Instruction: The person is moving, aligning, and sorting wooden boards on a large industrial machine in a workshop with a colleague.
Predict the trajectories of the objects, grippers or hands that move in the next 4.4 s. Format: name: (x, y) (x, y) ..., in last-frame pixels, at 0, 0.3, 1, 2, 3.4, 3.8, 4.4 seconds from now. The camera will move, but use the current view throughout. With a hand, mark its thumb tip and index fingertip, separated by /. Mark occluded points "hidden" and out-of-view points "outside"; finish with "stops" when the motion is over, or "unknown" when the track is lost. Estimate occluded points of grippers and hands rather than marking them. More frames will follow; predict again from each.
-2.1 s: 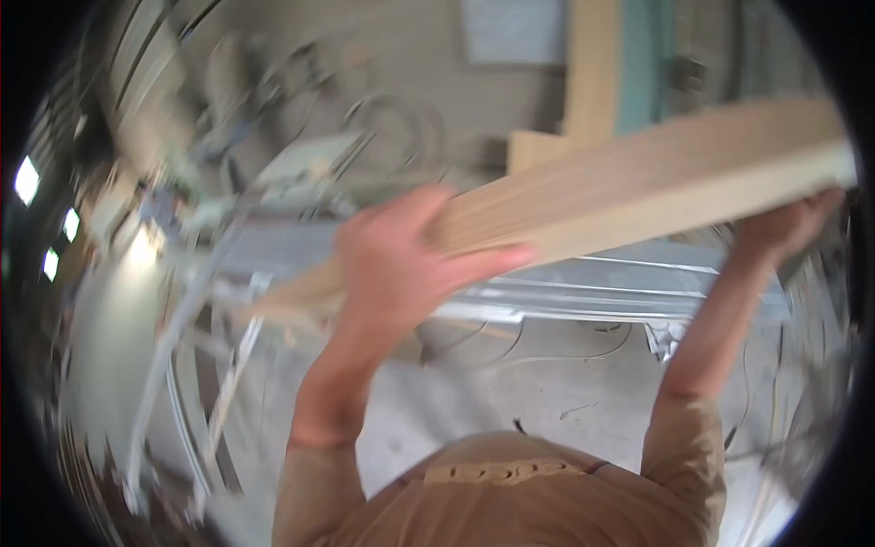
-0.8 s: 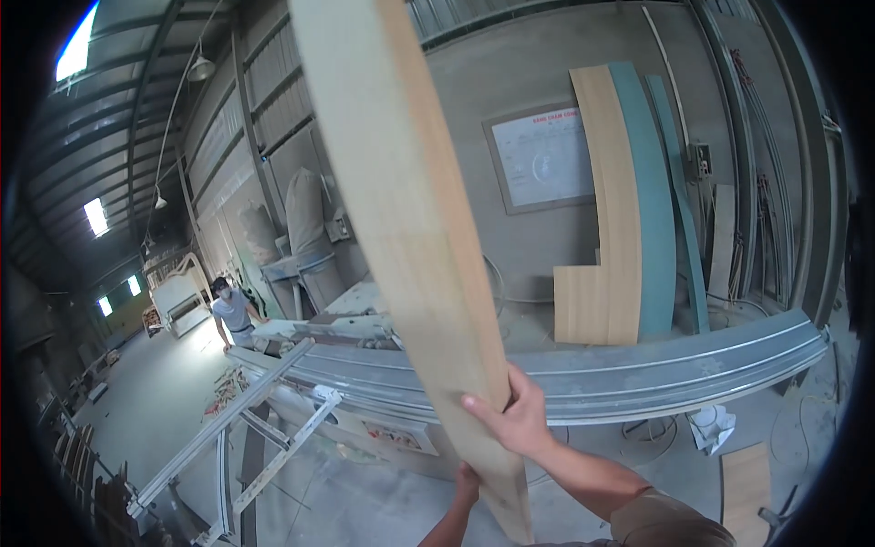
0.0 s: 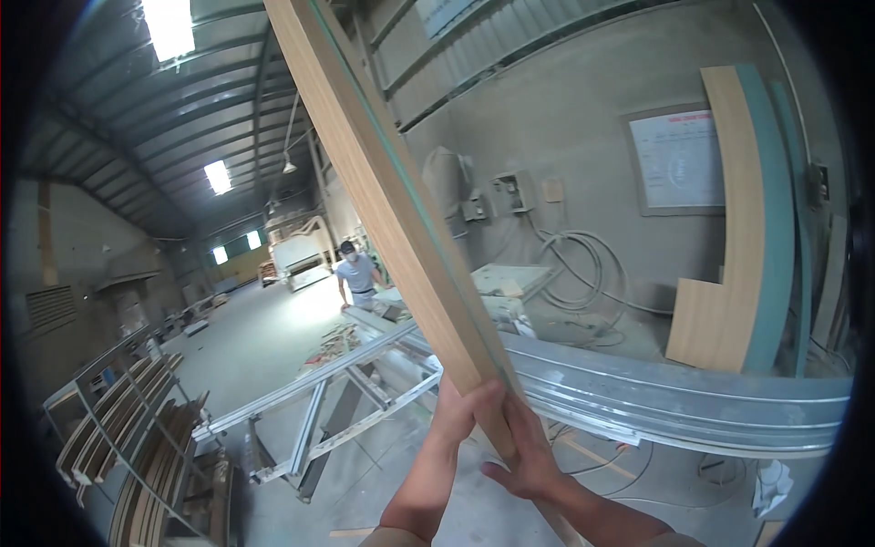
long wooden board with green groove: (431, 280) (442, 269) (555, 255) (617, 338) (654, 522) (647, 488) (635, 347)
left hand: (496, 385)/(476, 346) (468, 379)/(470, 350) (605, 397)/(570, 375) (615, 466)/(551, 390) unknown
right hand: (483, 462)/(504, 402) (533, 422)/(541, 387) (615, 476)/(627, 465) (600, 513)/(634, 498) (690, 441)/(692, 424) (666, 457)/(666, 440) (612, 446)/(599, 446)

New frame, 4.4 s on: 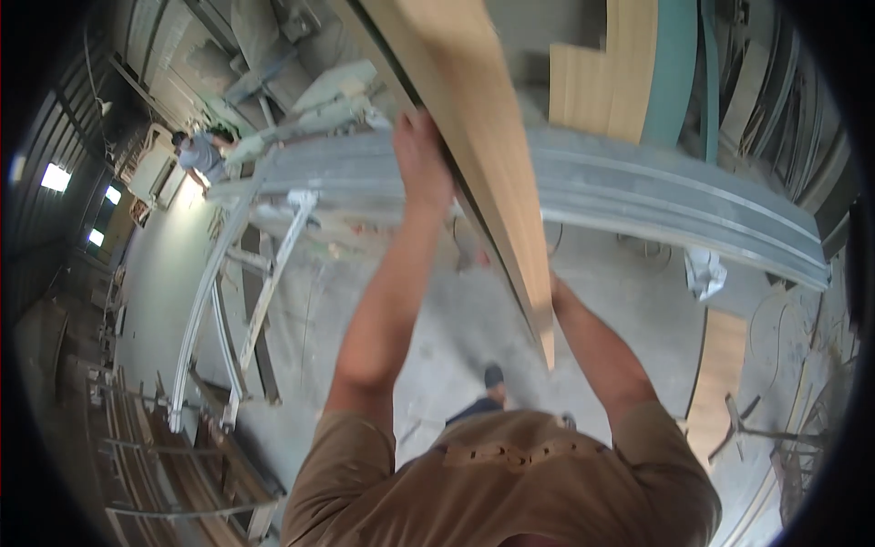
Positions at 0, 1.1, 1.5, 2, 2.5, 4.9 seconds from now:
long wooden board with green groove: (472, 130) outside outside hidden hidden outside
left hand: (394, 117)/(409, 107) (576, 133)/(534, 116) (623, 185)/(552, 155) outside/(478, 538) unknown
right hand: (487, 260)/(471, 262) (624, 244)/(613, 186) (626, 251)/(619, 223) (634, 527)/(678, 436) unknown

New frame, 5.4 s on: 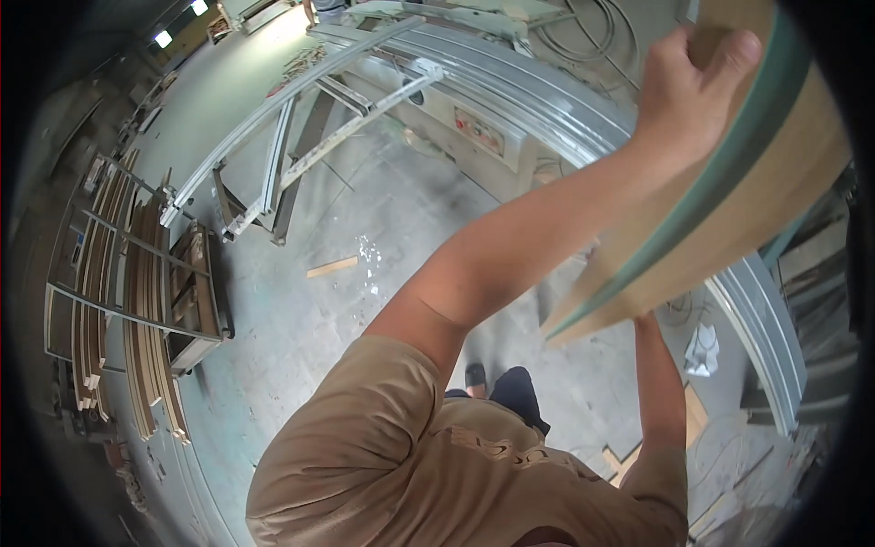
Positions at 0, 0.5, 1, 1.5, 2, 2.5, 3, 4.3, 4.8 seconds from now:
long wooden board with green groove: (725, 191) (608, 48) (536, 37) (527, 65) (567, 97) (577, 96) (568, 91) (562, 71) (537, 54)
left hand: (757, 53)/(726, 63) outside outside (517, 40)/(522, 49) (551, 75)/(550, 87) (561, 74)/(549, 90) (536, 53)/(513, 48) stops
right hand: (638, 272)/(612, 254) (578, 219)/(566, 225) (594, 183)/(578, 195) (652, 175)/(654, 207) (680, 171)/(691, 197) (678, 154)/(687, 176) (681, 174)/(682, 178) (646, 118)/(650, 113) (539, 66)/(538, 54)

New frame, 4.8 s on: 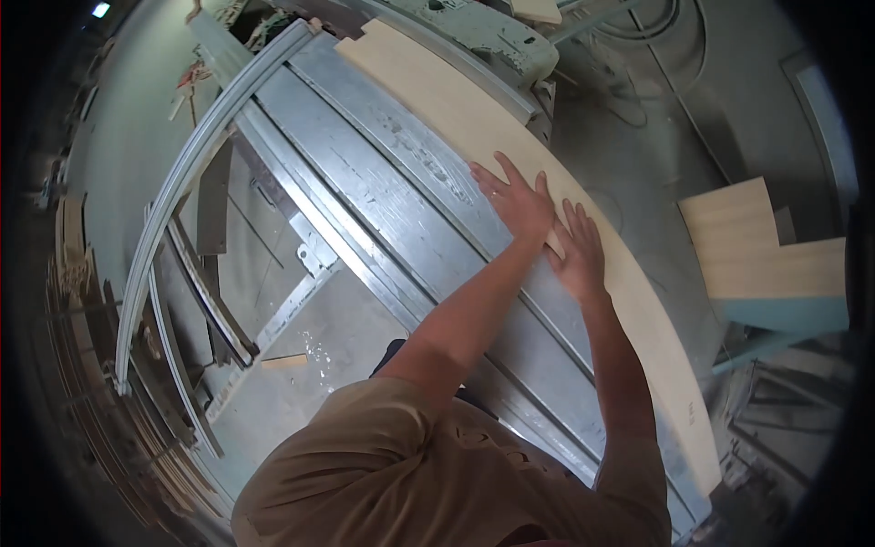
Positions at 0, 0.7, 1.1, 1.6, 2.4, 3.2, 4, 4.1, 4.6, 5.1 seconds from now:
long wooden board with green groove: (554, 205) (505, 160) (508, 161) (505, 153) (498, 149) (496, 139) (486, 129) (490, 135) (479, 123) (489, 129)
left hand: (544, 176)/(492, 155) (451, 80)/(430, 66) (451, 79)/(429, 65) (442, 72)/(421, 59) (437, 69)/(417, 56) (434, 67)/(414, 55) (425, 61)/(406, 50) unknown
right hand: (547, 251)/(555, 215) (547, 253)/(556, 220) (546, 253)/(555, 218) (539, 243)/(547, 206) (536, 239)/(544, 204) (533, 232)/(543, 199) (523, 216)/(533, 184) (523, 215)/(532, 182) (522, 209)/(528, 175) (520, 206)/(523, 169)

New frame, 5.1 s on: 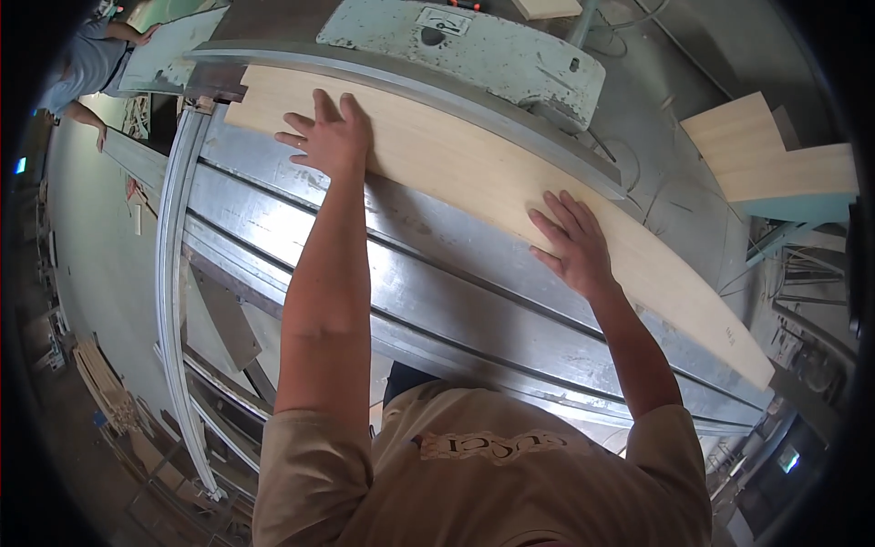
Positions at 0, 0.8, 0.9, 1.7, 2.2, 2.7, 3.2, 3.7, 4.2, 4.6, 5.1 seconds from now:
long wooden board with green groove: (479, 167) (477, 174) (483, 171) (508, 179) (524, 196) (551, 204) (567, 225) (548, 202) (583, 236) (586, 231) (599, 253)
left hand: (351, 96)/(321, 90) (350, 89)/(319, 80) (347, 88)/(315, 81) (332, 82)/(299, 78) (499, 213)/(458, 192) (623, 305)/(599, 281) (630, 265)/(602, 255) (631, 260)/(604, 250) (609, 242)/(583, 232) (605, 237)/(577, 226) (604, 236)/(573, 224)
right hand: (538, 251)/(536, 213) (537, 248)/(535, 214) (535, 249)/(533, 216) (524, 244)/(524, 209) (527, 239)/(526, 204) (515, 239)/(514, 202) (500, 234)/(497, 194) (501, 226)/(500, 182) (672, 339)/(685, 318) (684, 345)/(694, 329) (685, 345)/(695, 331)

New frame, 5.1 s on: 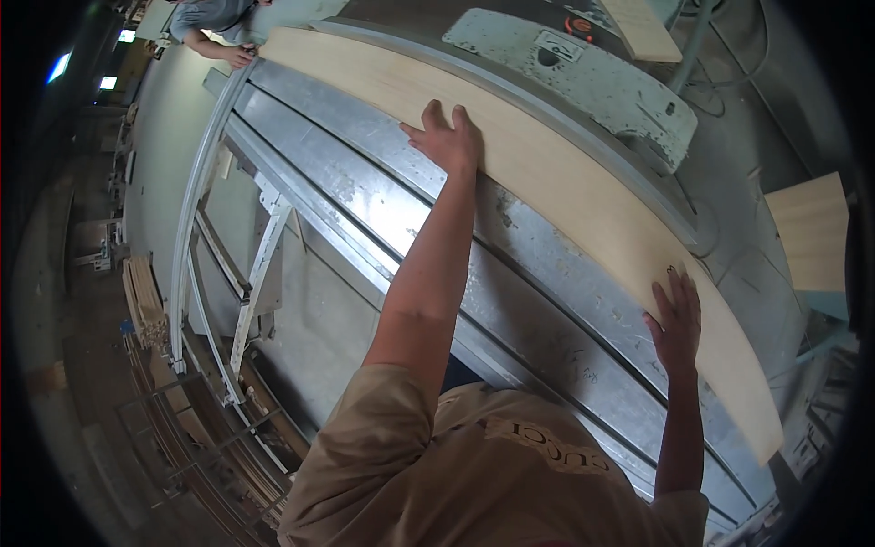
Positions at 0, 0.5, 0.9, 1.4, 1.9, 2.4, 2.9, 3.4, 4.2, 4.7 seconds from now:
long wooden board with green groove: (417, 96) (446, 109) (483, 123) (505, 140) (572, 184) (640, 237) (679, 263) (683, 277) (726, 354) (749, 379)
left hand: (462, 108)/(434, 102) (445, 102)/(421, 96) (443, 98)/(417, 98) (453, 99)/(424, 96) (627, 220)/(585, 203) (610, 207)/(569, 191) (606, 203)/(565, 189) (593, 193)/(551, 180) (715, 332)/(687, 319) (721, 336)/(696, 325)
right hand: (650, 318)/(658, 286) (645, 315)/(654, 283) (644, 315)/(654, 282) (641, 308)/(651, 280) (640, 306)/(653, 274) (728, 414)/(742, 398) (727, 418)/(741, 403) (727, 419)/(742, 406) (724, 414)/(738, 397) (733, 428)/(750, 413)

